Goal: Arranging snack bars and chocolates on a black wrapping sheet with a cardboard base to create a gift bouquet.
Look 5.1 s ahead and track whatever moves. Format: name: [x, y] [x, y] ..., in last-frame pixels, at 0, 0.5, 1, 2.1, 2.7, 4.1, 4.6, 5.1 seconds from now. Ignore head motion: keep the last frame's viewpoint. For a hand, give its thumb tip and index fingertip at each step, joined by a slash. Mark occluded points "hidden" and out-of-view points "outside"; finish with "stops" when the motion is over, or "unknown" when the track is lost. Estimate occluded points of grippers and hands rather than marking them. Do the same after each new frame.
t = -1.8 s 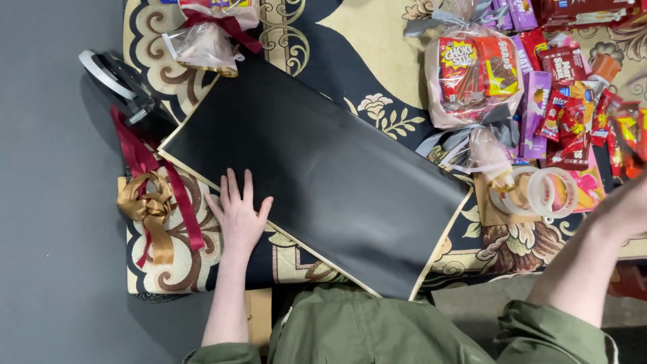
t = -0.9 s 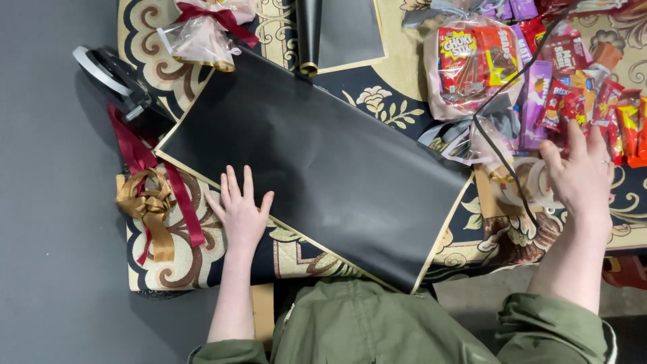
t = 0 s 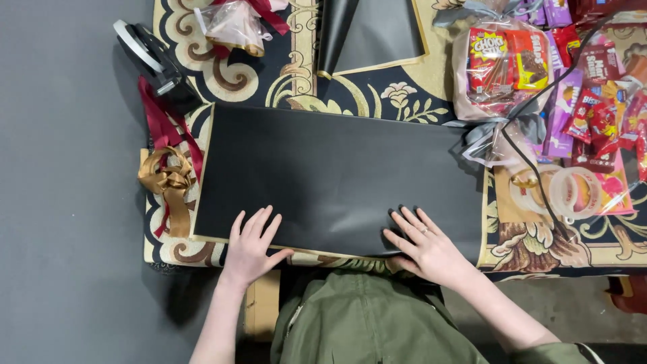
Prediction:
black wrapping sheet with gold border: [342, 184] [344, 184] [349, 179] [342, 195] [340, 167] [334, 193] [324, 180] [337, 182]
left hand: [295, 251]/[280, 217] [276, 241]/[278, 234] [279, 235]/[279, 235] [326, 259]/[330, 260] [355, 279]/[364, 253] [322, 253]/[327, 225] [303, 190]/[291, 163] [312, 216]/[308, 187]
right hand: [393, 253]/[386, 232] [393, 245]/[394, 234] [399, 238]/[400, 229] [414, 212]/[410, 205] [445, 81]/[441, 76] [371, 138]/[367, 113] [354, 119]/[359, 88] [372, 92]/[382, 64]

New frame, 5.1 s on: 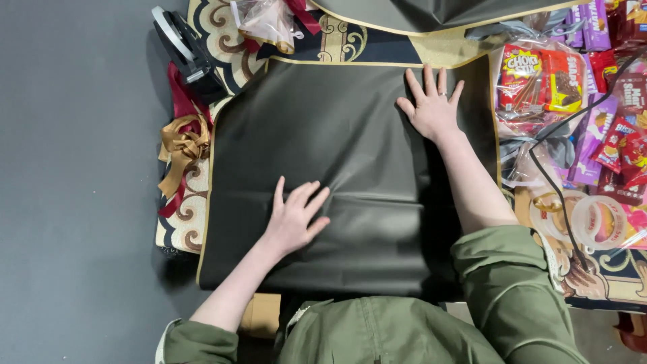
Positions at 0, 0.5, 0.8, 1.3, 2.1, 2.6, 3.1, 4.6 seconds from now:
black wrapping sheet with gold border: [354, 184] [350, 178] [357, 167] [356, 166] [357, 163] [354, 165] [355, 163] [352, 169]
left hand: [326, 216]/[325, 187] [304, 146]/[287, 111] [311, 151]/[308, 129] [328, 184]/[324, 149] [333, 180]/[324, 145] [286, 170]/[274, 141] [332, 155]/[324, 124] [278, 164]/[267, 137]
right hand: [398, 98]/[411, 70] [399, 141]/[408, 109] [400, 127]/[413, 93] [389, 124]/[403, 93] [385, 175]/[413, 137] [434, 167]/[465, 137] [430, 167]/[463, 136] [442, 166]/[471, 142]

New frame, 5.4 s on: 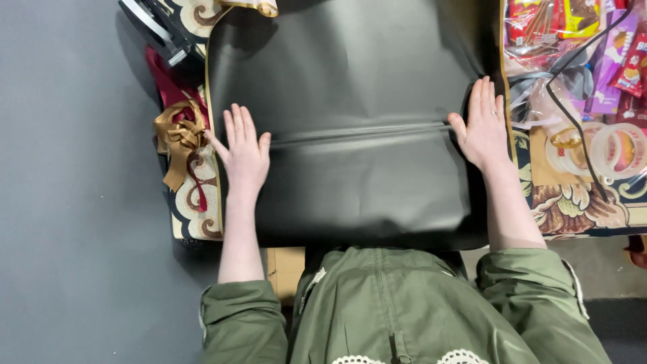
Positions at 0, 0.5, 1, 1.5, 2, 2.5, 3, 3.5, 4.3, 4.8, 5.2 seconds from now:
brown cardboard rectangle: [550, 164] [550, 164] [550, 164] [548, 143] [552, 150] [551, 156] [548, 150] [548, 140] [548, 143] [552, 139] [551, 139]
left hand: [269, 133]/[249, 107] [341, 141]/[322, 108] stops
right hand: [447, 114]/[476, 82] [380, 156]/[399, 113] [479, 123]/[486, 102] [534, 148]/[538, 156] [540, 149]/[554, 146] [559, 149]/[576, 149] [563, 147]/[583, 145] [530, 154]/[541, 153] [541, 165]/[552, 162] [537, 159]/[546, 155] [536, 151]/[549, 158]

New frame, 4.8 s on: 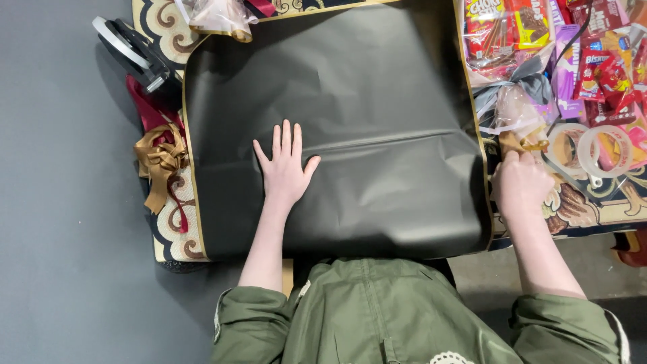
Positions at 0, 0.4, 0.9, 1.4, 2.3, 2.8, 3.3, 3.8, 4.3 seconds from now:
brown cardboard rectangle: [518, 146] [518, 145] [527, 140] [510, 129] [353, 153] [338, 144] stops
left hand: [318, 156]/[296, 126] [318, 157]/[296, 127] [318, 157]/[297, 126] [319, 158]/[296, 127] [307, 156]/[296, 125] [324, 165]/[307, 131] stops
right hand: [507, 166]/[515, 162] [505, 158]/[519, 164] [518, 162]/[528, 162] [529, 144]/[536, 146] [378, 146]/[384, 115] [353, 172]/[353, 132] stops

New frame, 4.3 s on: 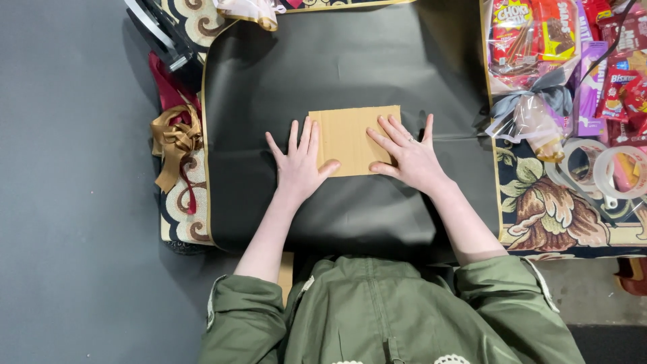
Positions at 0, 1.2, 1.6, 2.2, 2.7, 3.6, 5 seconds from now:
clear cellophane sheet with black border: [617, 93] [617, 93] [617, 93] [617, 93] [617, 93] outside outside
purple MatMat snack bar: [590, 88] [590, 88] [590, 88] [590, 88] [590, 88] [590, 88] [625, 63]
left hand: [339, 161]/[316, 124] [374, 156]/[361, 118] [373, 156]/[362, 118] [331, 144]/[325, 117] [335, 153]/[324, 120] stops
right hand: [370, 171]/[369, 131] [443, 131]/[463, 101] [374, 154]/[380, 119] [371, 155]/[378, 120] [387, 149]/[397, 114] [598, 103]/[614, 93] [623, 88]/[637, 94]

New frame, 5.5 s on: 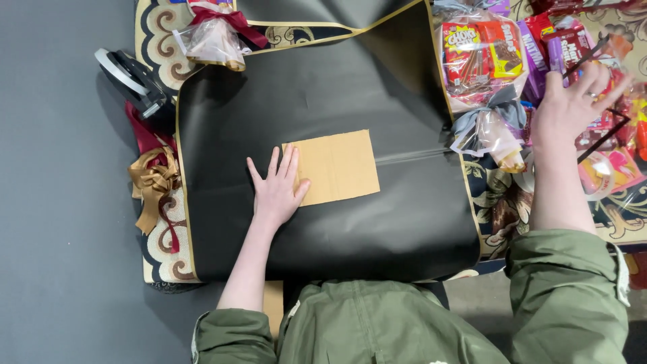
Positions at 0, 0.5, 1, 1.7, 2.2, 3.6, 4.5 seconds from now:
clear cellophane sheet with black border: [609, 106] [606, 105] [561, 141] [561, 141] [561, 141] [593, 108] [613, 88]
purple MatMat snack bar: [557, 63] [559, 63] [542, 44] [319, 162] [310, 147] [319, 145] [318, 145]
left hand: [306, 179]/[294, 148] [306, 179]/[294, 148] [306, 181]/[291, 149] [317, 194]/[283, 153] [318, 194]/[301, 155] [314, 191]/[306, 158] [313, 189]/[307, 158]
right hand: [558, 93]/[558, 85] [542, 89]/[554, 92] [550, 87]/[545, 99] [353, 185]/[351, 149] [345, 155]/[342, 131] [527, 111]/[559, 87] [534, 117]/[558, 116]

